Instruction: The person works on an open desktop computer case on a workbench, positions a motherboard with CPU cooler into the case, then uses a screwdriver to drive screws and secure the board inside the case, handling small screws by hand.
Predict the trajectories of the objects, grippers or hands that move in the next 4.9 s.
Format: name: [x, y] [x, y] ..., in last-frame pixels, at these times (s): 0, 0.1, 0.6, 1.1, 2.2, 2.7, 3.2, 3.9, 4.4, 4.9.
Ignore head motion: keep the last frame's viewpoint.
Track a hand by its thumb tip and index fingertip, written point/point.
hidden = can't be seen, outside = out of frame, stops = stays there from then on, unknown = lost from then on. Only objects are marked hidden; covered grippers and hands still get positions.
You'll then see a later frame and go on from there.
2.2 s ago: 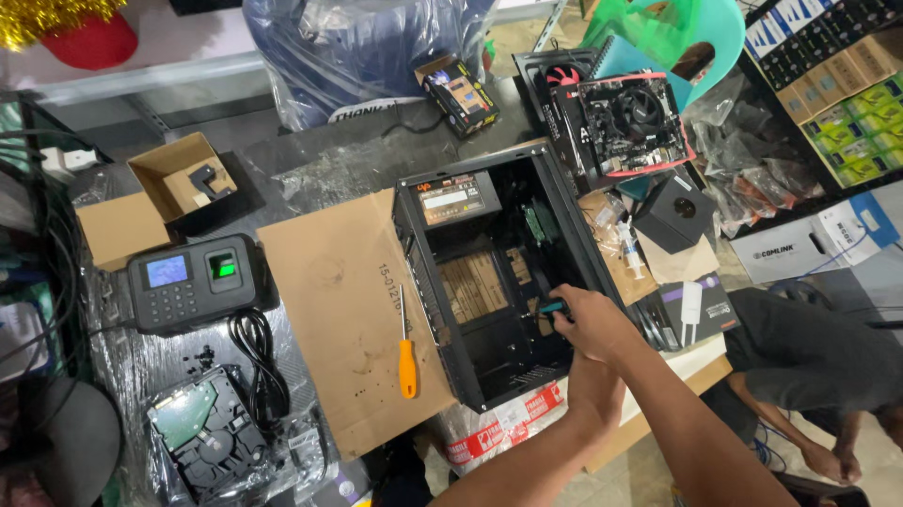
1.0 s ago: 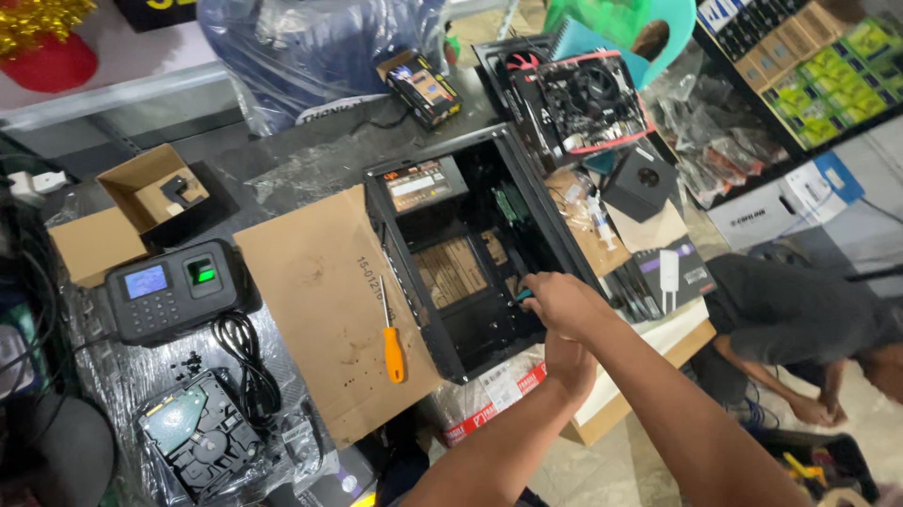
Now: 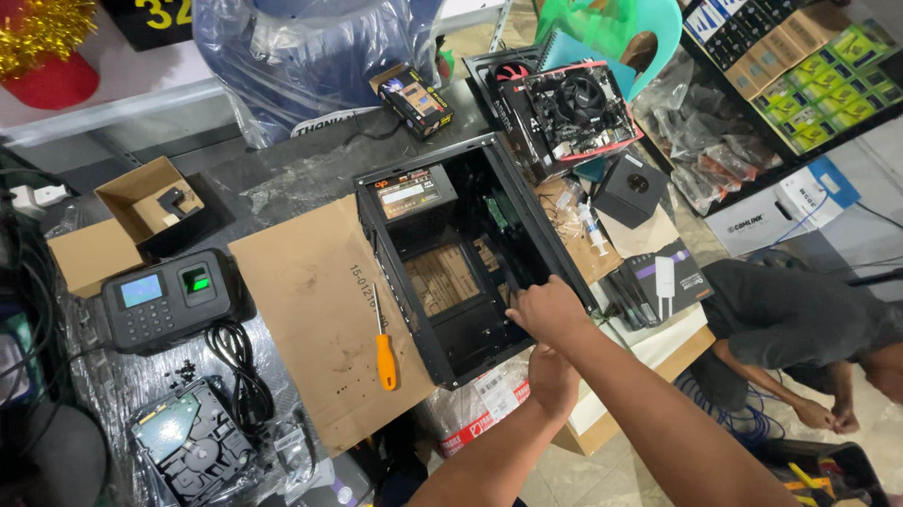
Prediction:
left hand: [585, 342]/[586, 331] [586, 346]/[585, 334] [587, 352]/[594, 336] [579, 352]/[589, 333] [577, 350]/[588, 316] [579, 351]/[588, 321] [567, 351]/[579, 321] [521, 354]/[522, 321] [500, 361]/[490, 334] [498, 354]/[491, 329]
right hand: [509, 317]/[532, 309] [509, 327]/[531, 311] [517, 335]/[529, 312] [517, 331]/[520, 309] [518, 338]/[518, 309] [514, 327]/[520, 324] [516, 337]/[526, 337] [464, 334]/[462, 329] [428, 314]/[420, 304] [446, 317]/[444, 316]

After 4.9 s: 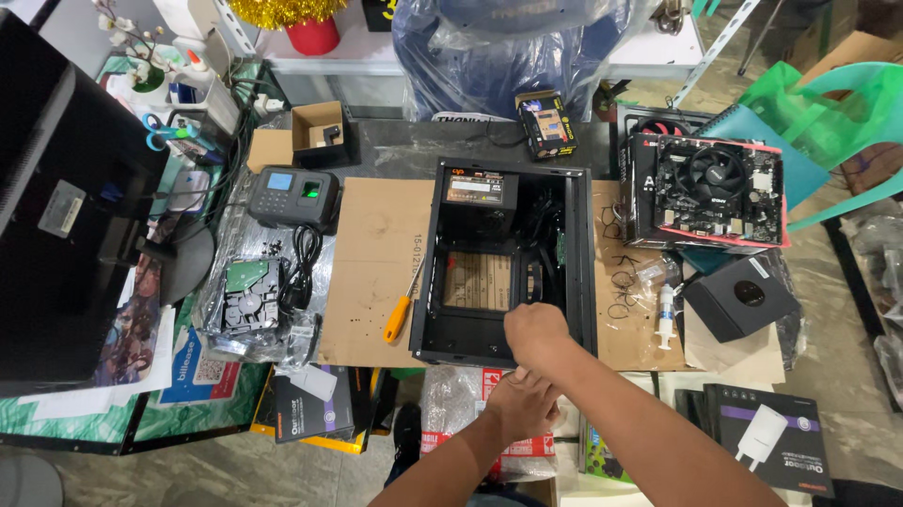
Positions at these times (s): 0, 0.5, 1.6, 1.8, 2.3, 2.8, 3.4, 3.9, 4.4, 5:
teal-handled screwdriver: hidden [503, 325] [440, 294] [439, 298] [438, 295] [444, 294] hidden hidden hidden [472, 274]
left hand: [557, 410]/[564, 382] [558, 407]/[569, 367] [554, 405]/[553, 381] [554, 406]/[551, 378] [560, 384]/[577, 350] [564, 384]/[581, 349] [574, 392]/[582, 341] [608, 354]/[619, 316] [600, 379]/[613, 327] [599, 389]/[604, 330]
right hand: [524, 341]/[523, 340] [505, 332]/[509, 318] [446, 300]/[441, 283] [447, 307]/[435, 291] [438, 308]/[440, 288] [444, 305]/[447, 286] [450, 297]/[460, 282] [475, 291]/[480, 267] stops

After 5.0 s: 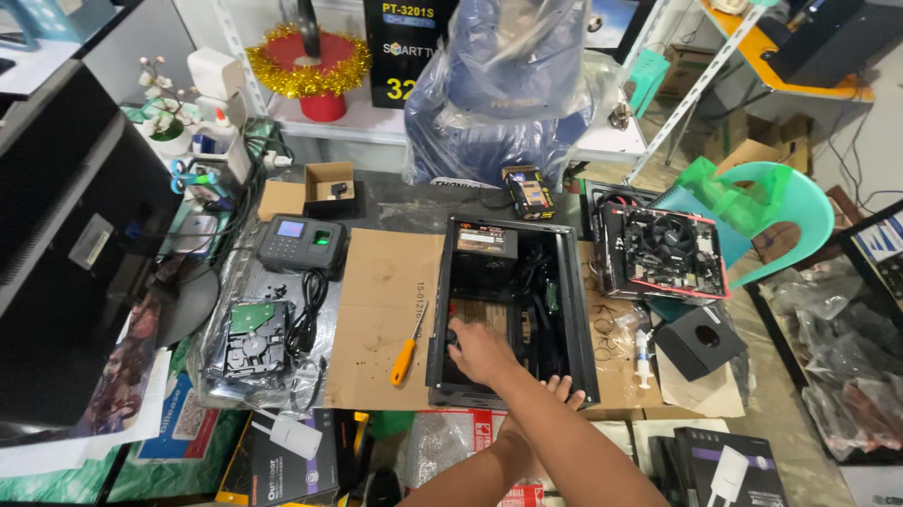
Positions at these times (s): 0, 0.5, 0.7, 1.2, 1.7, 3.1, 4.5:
teal-handled screwdriver: [451, 337] [449, 343] [447, 340] [446, 341] [443, 342] [599, 343] [599, 343]
motherboard with CPU cooler: [674, 252] [674, 252] [674, 252] [674, 252] [674, 252] [674, 252] [624, 243]
left hand: [576, 453]/[577, 392] [576, 455]/[576, 396] [575, 451]/[576, 394] [573, 458]/[574, 397] [561, 470]/[567, 399] [496, 459]/[465, 423] [518, 402]/[487, 386]
right hand: [451, 347]/[454, 328] [450, 356]/[454, 330] [448, 352]/[454, 338] [447, 354]/[449, 339] [444, 354]/[447, 339] [574, 327]/[576, 301] [592, 244]/[599, 176]

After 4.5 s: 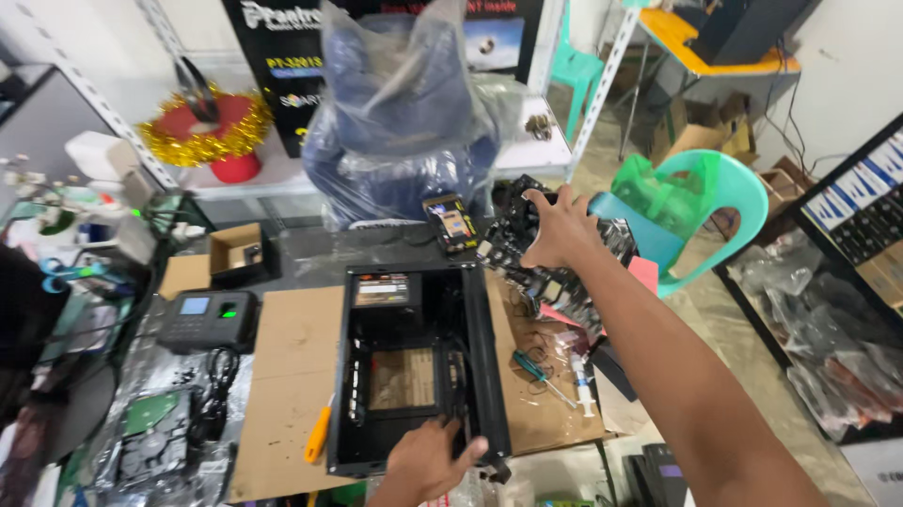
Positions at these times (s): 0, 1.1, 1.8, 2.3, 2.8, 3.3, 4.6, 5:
motherboard with CPU cooler: [553, 263] [462, 332] [416, 297] [425, 303] [421, 348] [416, 354] [421, 370] [412, 383]
left hand: [480, 444]/[453, 428] [431, 311]/[475, 304] [378, 279]/[421, 276] [527, 387]/[512, 377] [573, 437]/[546, 392] [572, 422]/[566, 400] [605, 475]/[599, 439] [607, 487]/[603, 455]
right hand: [532, 265]/[528, 194] [443, 296]/[489, 223] [431, 277]/[445, 188] [441, 272]/[474, 214] [418, 332]/[427, 266] [413, 338]/[425, 272] [418, 365]/[426, 297] [406, 386]/[410, 320]

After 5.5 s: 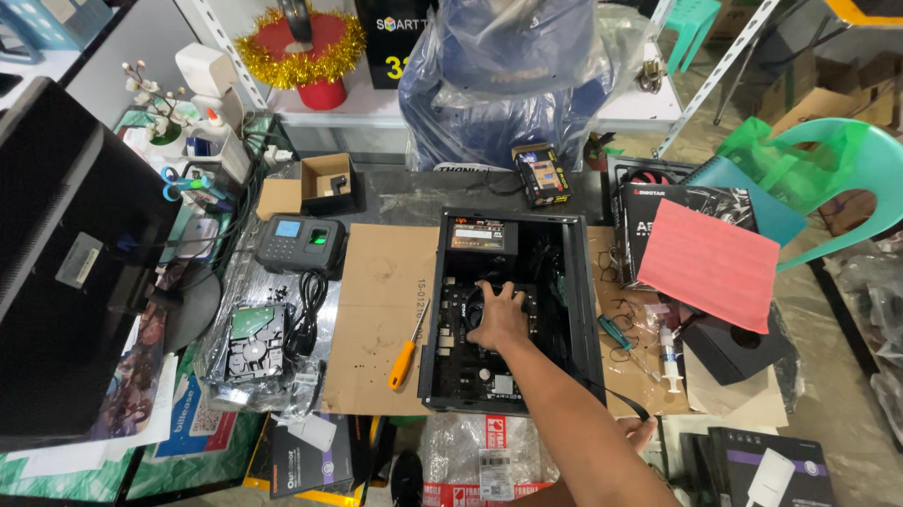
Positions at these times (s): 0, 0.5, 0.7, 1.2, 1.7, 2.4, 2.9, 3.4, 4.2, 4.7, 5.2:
left hand: [663, 469]/[667, 443] [658, 477]/[664, 453] [648, 478]/[656, 457] outside/[547, 505] [435, 295]/[427, 276] [439, 302]/[427, 282] [438, 306]/[428, 287] [427, 302]/[415, 280] [335, 349]/[335, 342] [312, 303]/[315, 292] [326, 304]/[324, 303]
right hand: [473, 342]/[480, 283] [473, 346]/[481, 286] [471, 345]/[479, 286] [462, 347]/[497, 286] [460, 348]/[502, 291] [467, 356]/[492, 304] [469, 357]/[521, 310] [466, 346]/[504, 297] [433, 297]/[438, 269] [422, 368]/[420, 356] [397, 360]/[394, 353]

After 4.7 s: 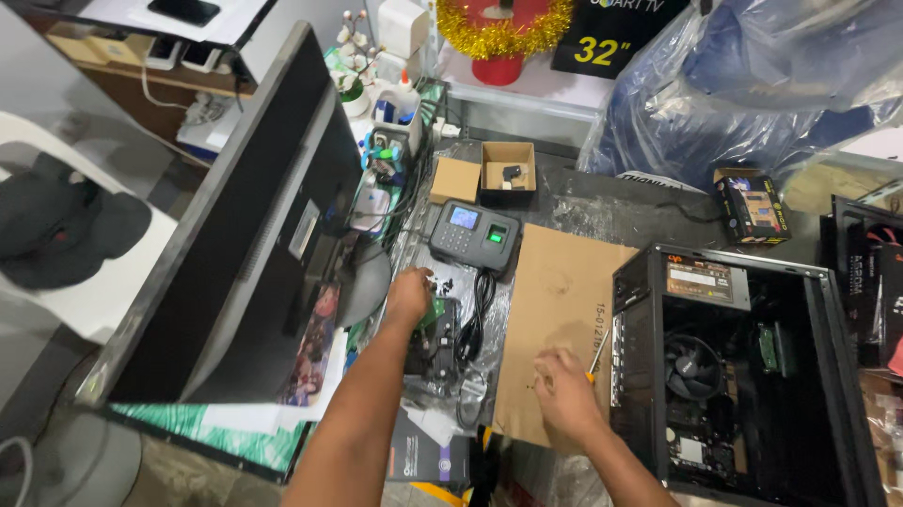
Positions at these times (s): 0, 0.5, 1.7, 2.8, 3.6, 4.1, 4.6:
small black screws: [443, 284] [443, 284] [436, 287] [408, 304] [411, 305] [408, 307] [445, 293]
left hand: [429, 281]/[433, 270] [442, 284]/[440, 283] [444, 291]/[451, 286] [424, 299]/[430, 291] [426, 302]/[430, 294] [421, 298]/[429, 295] [448, 300]/[459, 294]
right hand: [539, 376]/[538, 363] [513, 361]/[510, 353] [460, 292]/[454, 299] [470, 306]/[472, 303] [478, 302]/[473, 300] [468, 306]/[468, 305] [475, 299]/[471, 300]

